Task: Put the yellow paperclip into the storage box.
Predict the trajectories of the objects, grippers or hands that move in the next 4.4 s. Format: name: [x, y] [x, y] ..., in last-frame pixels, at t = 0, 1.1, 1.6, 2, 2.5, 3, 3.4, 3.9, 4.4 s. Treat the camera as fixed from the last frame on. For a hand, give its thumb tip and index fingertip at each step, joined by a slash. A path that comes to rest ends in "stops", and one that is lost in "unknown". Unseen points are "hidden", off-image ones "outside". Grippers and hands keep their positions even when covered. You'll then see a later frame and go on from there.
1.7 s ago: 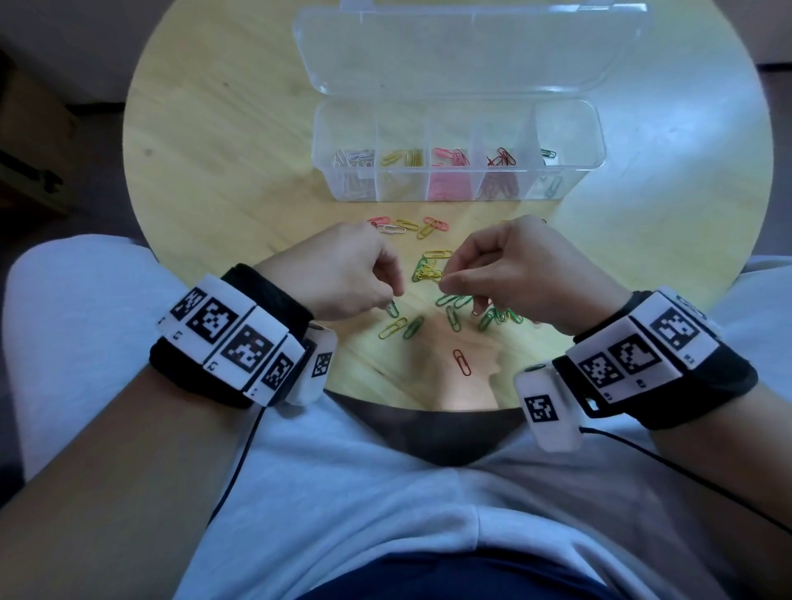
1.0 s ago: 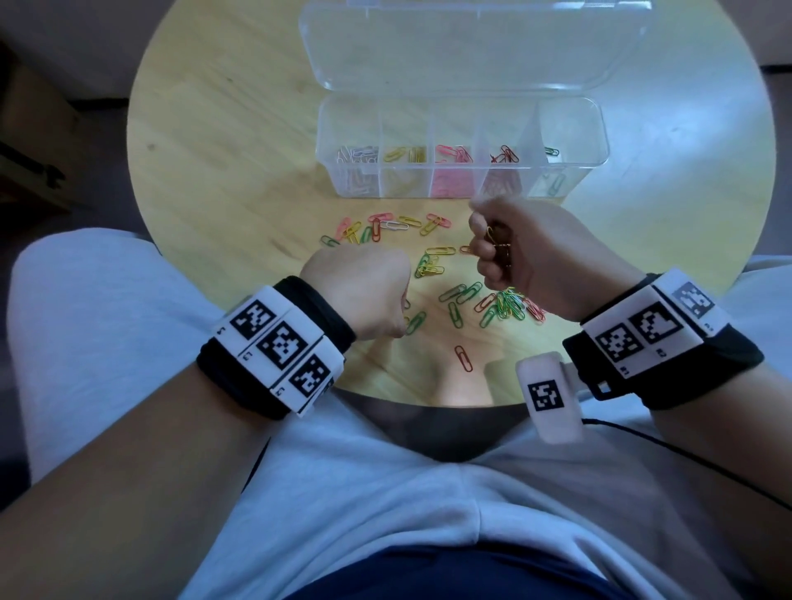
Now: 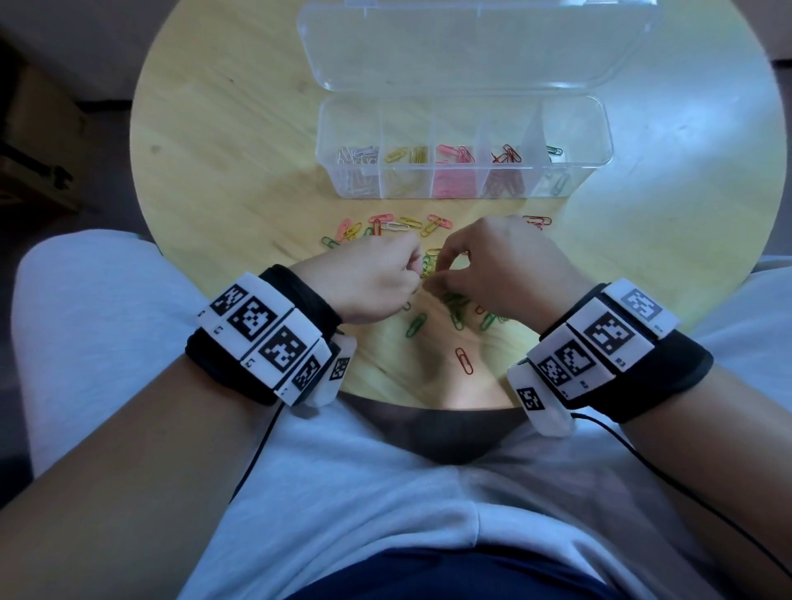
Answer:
yellow paperclip: hidden [441, 253] [441, 253] [441, 253] [441, 253] [441, 253] [437, 252] [434, 255] [442, 282]
left hand: [406, 267]/[415, 277] [365, 205]/[398, 226] [358, 190]/[402, 200] [370, 108]/[419, 121] [423, 104]/[448, 102] [374, 219]/[387, 220] [404, 245]/[404, 235] [395, 265]/[406, 252] [400, 279]/[406, 256]
right hand: [425, 280]/[442, 275] [488, 234]/[505, 226] [396, 63]/[393, 83] [463, 79]/[457, 81] [519, 144]/[514, 135] [470, 227]/[465, 223] [446, 243]/[443, 243] [437, 263]/[436, 250] [440, 296]/[457, 282]

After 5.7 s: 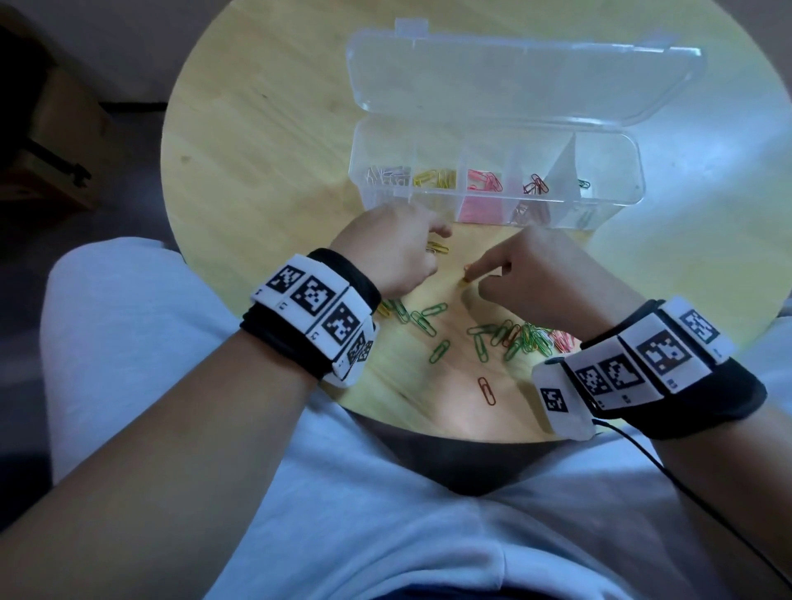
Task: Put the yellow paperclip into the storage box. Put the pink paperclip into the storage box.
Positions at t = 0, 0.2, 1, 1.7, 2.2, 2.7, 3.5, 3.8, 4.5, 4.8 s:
red paperclip: [500, 282] [500, 282] [500, 282] [500, 282] [500, 282] [500, 282] [500, 282] [500, 282] [498, 293] [499, 299]
left hand: [431, 254]/[453, 227] [429, 269]/[445, 269] [454, 252]/[428, 275] [409, 245]/[444, 247] [426, 235]/[422, 255] [438, 139]/[434, 149] [428, 232]/[428, 218] [382, 246]/[389, 231] [410, 262]/[408, 255] [409, 254]/[407, 258]
right hand: [485, 279]/[461, 271] [470, 302]/[468, 292] [466, 310]/[486, 301] [491, 212]/[486, 228] [452, 108]/[452, 110] [549, 147]/[542, 160] [507, 258]/[506, 271] [507, 279]/[508, 274] [499, 309]/[510, 304] [491, 312]/[512, 306]

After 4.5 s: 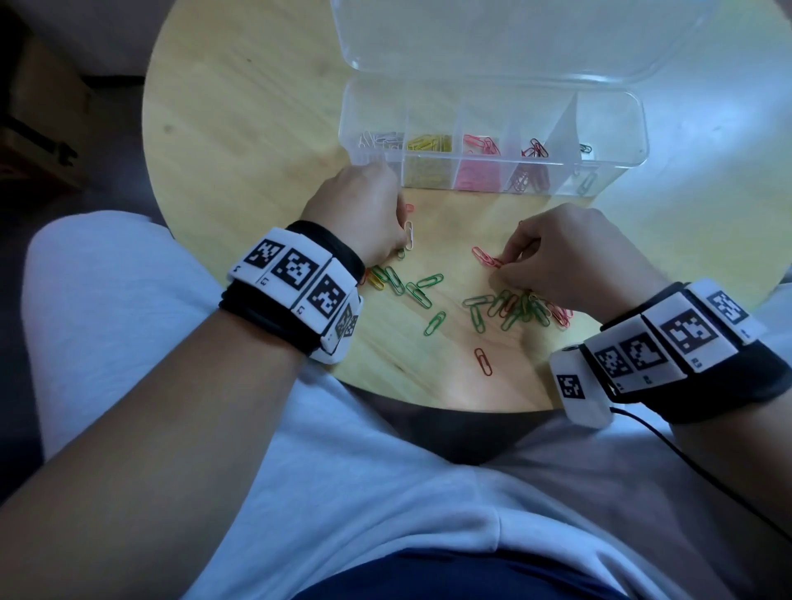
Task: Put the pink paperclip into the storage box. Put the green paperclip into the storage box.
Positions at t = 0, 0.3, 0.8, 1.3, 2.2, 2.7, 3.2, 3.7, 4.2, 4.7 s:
left hand: [406, 232]/[403, 224] [404, 223]/[403, 228] [395, 218]/[412, 219] [372, 247]/[354, 270] [398, 213]/[373, 232] [437, 214]/[407, 236] [437, 200]/[427, 222] [511, 128]/[511, 138] [611, 56]/[613, 76] [623, 82]/[620, 91]
right hand: [497, 279]/[509, 273] [489, 282]/[511, 276] [492, 275]/[511, 279] [553, 220]/[571, 227] [497, 272]/[487, 264] [480, 290]/[506, 284] [569, 195]/[596, 190] [563, 57]/[556, 66] [705, 78]/[690, 88] [712, 84]/[704, 97]

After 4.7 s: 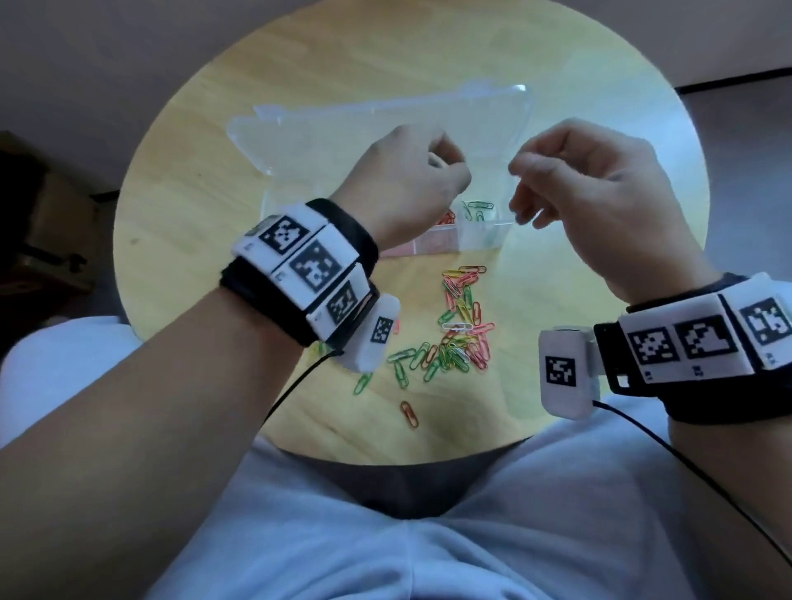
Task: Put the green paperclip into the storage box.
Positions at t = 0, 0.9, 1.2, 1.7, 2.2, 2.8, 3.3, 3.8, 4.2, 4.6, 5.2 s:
red paperclip: [408, 413] [408, 413] [416, 420] [400, 390] [384, 362] hidden hidden hidden hidden hidden hidden
left hand: [459, 164]/[467, 168] [405, 382]/[425, 373] [409, 408]/[413, 406] [384, 363]/[384, 360] [379, 374]/[363, 368] [392, 342]/[402, 335] [436, 346]/[435, 332] [407, 336]/[394, 340] [432, 318]/[394, 342] [421, 318]/[401, 322] [414, 314]/[414, 310]
right hand: [517, 161]/[512, 171] [467, 313]/[472, 308] [477, 315]/[472, 305] [481, 296]/[470, 285] [468, 302]/[472, 296] [484, 276]/[471, 277] [467, 363]/[479, 357] [462, 335]/[472, 332] [472, 343]/[493, 328] [446, 332]/[461, 326] [439, 324]/[432, 317]

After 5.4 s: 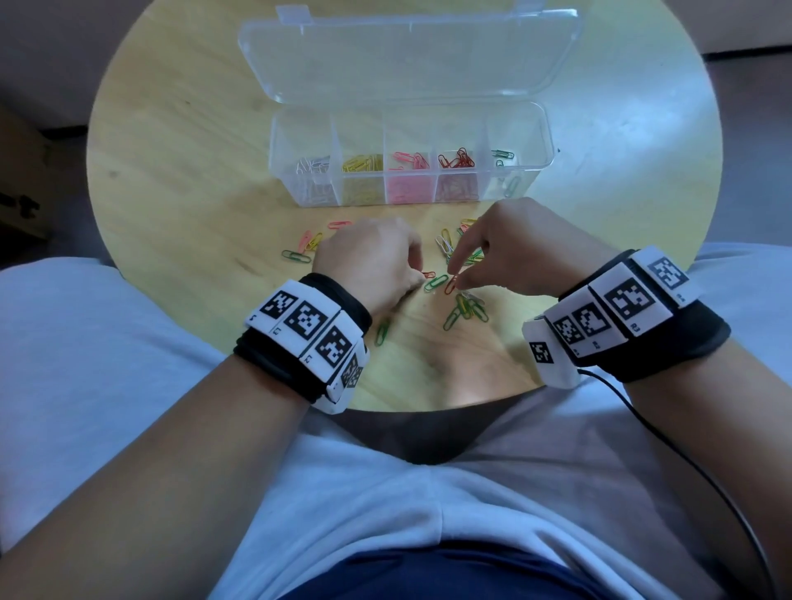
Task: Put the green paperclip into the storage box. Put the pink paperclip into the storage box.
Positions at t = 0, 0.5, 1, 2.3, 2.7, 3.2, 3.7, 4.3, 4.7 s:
left hand: [428, 265]/[418, 260] [419, 241]/[396, 268] [429, 240]/[420, 273] [436, 153]/[432, 162] [478, 87]/[488, 102] [450, 192]/[467, 194] [468, 236]/[480, 223] [461, 235]/[473, 226] [457, 234]/[466, 213]
right hand: [449, 283]/[446, 269] [448, 287]/[479, 269] [457, 283]/[474, 271] [452, 46]/[437, 84] [603, 79]/[581, 98] [504, 221]/[502, 235] [487, 257]/[492, 253] [506, 247]/[504, 250] [514, 232]/[498, 228]

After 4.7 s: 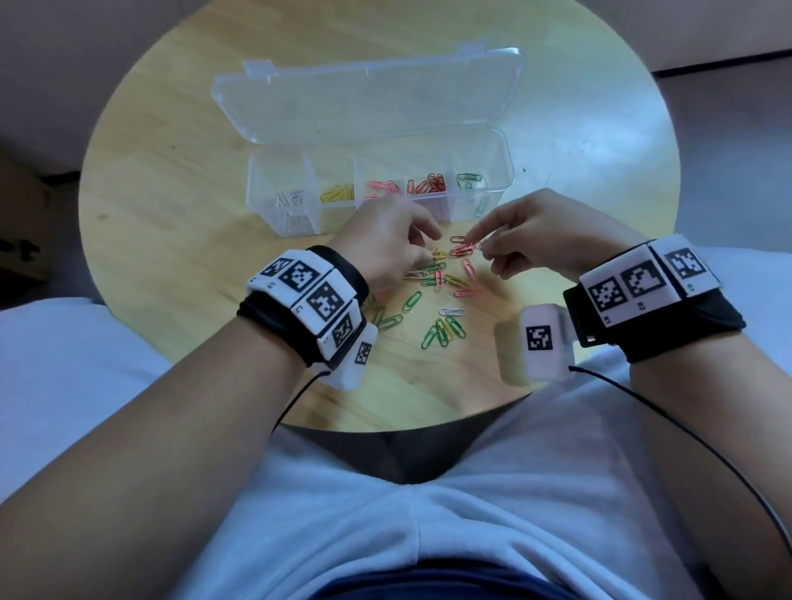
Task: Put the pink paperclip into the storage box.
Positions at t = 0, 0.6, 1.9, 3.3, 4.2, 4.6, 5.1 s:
left hand: [431, 254]/[439, 233] [414, 243]/[420, 265] [412, 221]/[395, 262] [419, 238]/[398, 272] [468, 281]/[464, 280] [461, 270]/[464, 274] [462, 281]/[470, 277]
right hand: [486, 249]/[469, 246] [469, 238]/[462, 246] [501, 219]/[511, 219] [472, 259]/[477, 265] [488, 189]/[522, 214] [481, 192]/[514, 220] [479, 192]/[512, 220]

